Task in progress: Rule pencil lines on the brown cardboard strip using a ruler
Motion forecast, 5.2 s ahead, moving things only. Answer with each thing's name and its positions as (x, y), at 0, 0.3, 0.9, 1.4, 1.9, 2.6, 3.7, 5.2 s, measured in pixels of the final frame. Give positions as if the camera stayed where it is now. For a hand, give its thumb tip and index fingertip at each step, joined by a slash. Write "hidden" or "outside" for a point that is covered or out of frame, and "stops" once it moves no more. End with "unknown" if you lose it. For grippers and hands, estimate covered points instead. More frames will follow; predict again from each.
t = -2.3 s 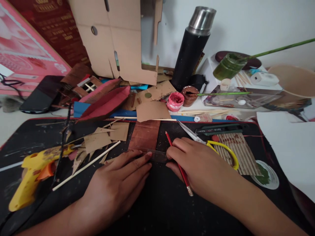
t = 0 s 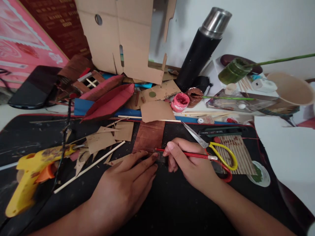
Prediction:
red pencil: (187, 154) (188, 153) (187, 154) (187, 153) (187, 156) (187, 153) (196, 151) (187, 176)
left hand: (153, 173)/(158, 168) (151, 173)/(157, 168) (153, 173)/(158, 168) (153, 172)/(159, 168) (153, 173)/(158, 168) (153, 172)/(158, 168) (147, 165)/(156, 156) (146, 153)/(147, 142)
right hand: (167, 142)/(164, 157) (168, 141)/(165, 157) (167, 141)/(164, 157) (168, 140)/(165, 157) (166, 142)/(164, 159) (168, 142)/(165, 157) (184, 138)/(175, 152) (176, 169)/(171, 169)

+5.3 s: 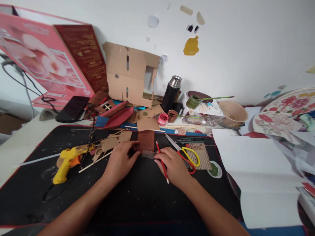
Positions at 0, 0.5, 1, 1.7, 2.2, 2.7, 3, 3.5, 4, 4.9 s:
red pencil: (162, 162) (163, 159) (166, 165) (152, 191) (175, 173) (179, 164) (177, 166) stops
clear plastic ruler: (149, 155) (150, 152) (151, 157) (136, 176) (138, 187) (145, 181) (147, 186) (148, 188) (149, 191) (150, 191)
brown cardboard strip: (146, 141) (147, 140) (147, 144) (148, 149) stops
left hand: (138, 150)/(140, 144) (138, 148)/(140, 142) (141, 158)/(143, 152) (143, 181)/(145, 186) (135, 170)/(129, 182) (144, 161)/(137, 174) (143, 163)/(135, 175) (142, 182)/(151, 170) (145, 187)/(151, 175) (146, 188)/(151, 175)
right hand: (156, 159)/(153, 159) (156, 155)/(153, 155) (159, 161)/(156, 161) (142, 186)/(139, 184) (163, 166)/(160, 167) (175, 156)/(166, 163) (170, 157)/(161, 165) (170, 158)/(161, 166) (168, 158)/(161, 166) (166, 159)/(160, 166)

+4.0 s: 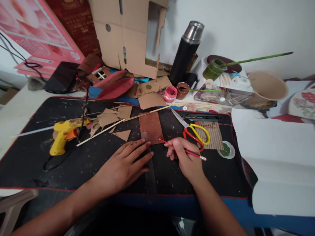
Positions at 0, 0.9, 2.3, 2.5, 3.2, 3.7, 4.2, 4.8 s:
red pencil: (183, 149) (181, 150) (181, 150) (181, 150) (181, 150) (181, 145) (171, 139) (171, 139)
right hand: (174, 139)/(164, 147) (171, 140)/(164, 147) (169, 141)/(163, 148) (169, 141)/(162, 148) (169, 140)/(162, 148) (172, 135)/(164, 145) (160, 129)/(155, 139) (161, 129)/(156, 141)

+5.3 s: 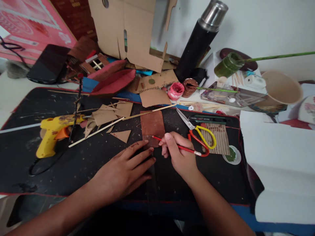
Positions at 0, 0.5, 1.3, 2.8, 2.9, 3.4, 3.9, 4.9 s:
right hand: (166, 133)/(160, 146) (165, 134)/(159, 147) (169, 135)/(161, 146) (164, 140)/(156, 144) stops

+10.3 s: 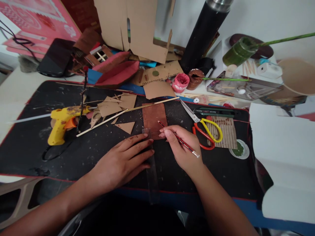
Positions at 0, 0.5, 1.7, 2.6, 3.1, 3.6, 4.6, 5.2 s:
red pencil: (179, 139) (179, 139) (179, 138) (179, 139) (179, 139) (177, 144) (174, 142) (175, 145)
right hand: (166, 130)/(159, 133) (166, 130)/(160, 133) (166, 130)/(160, 133) (166, 131)/(160, 133) (166, 131)/(160, 133) (164, 133)/(157, 139) (160, 134)/(155, 141) (161, 134)/(157, 144)

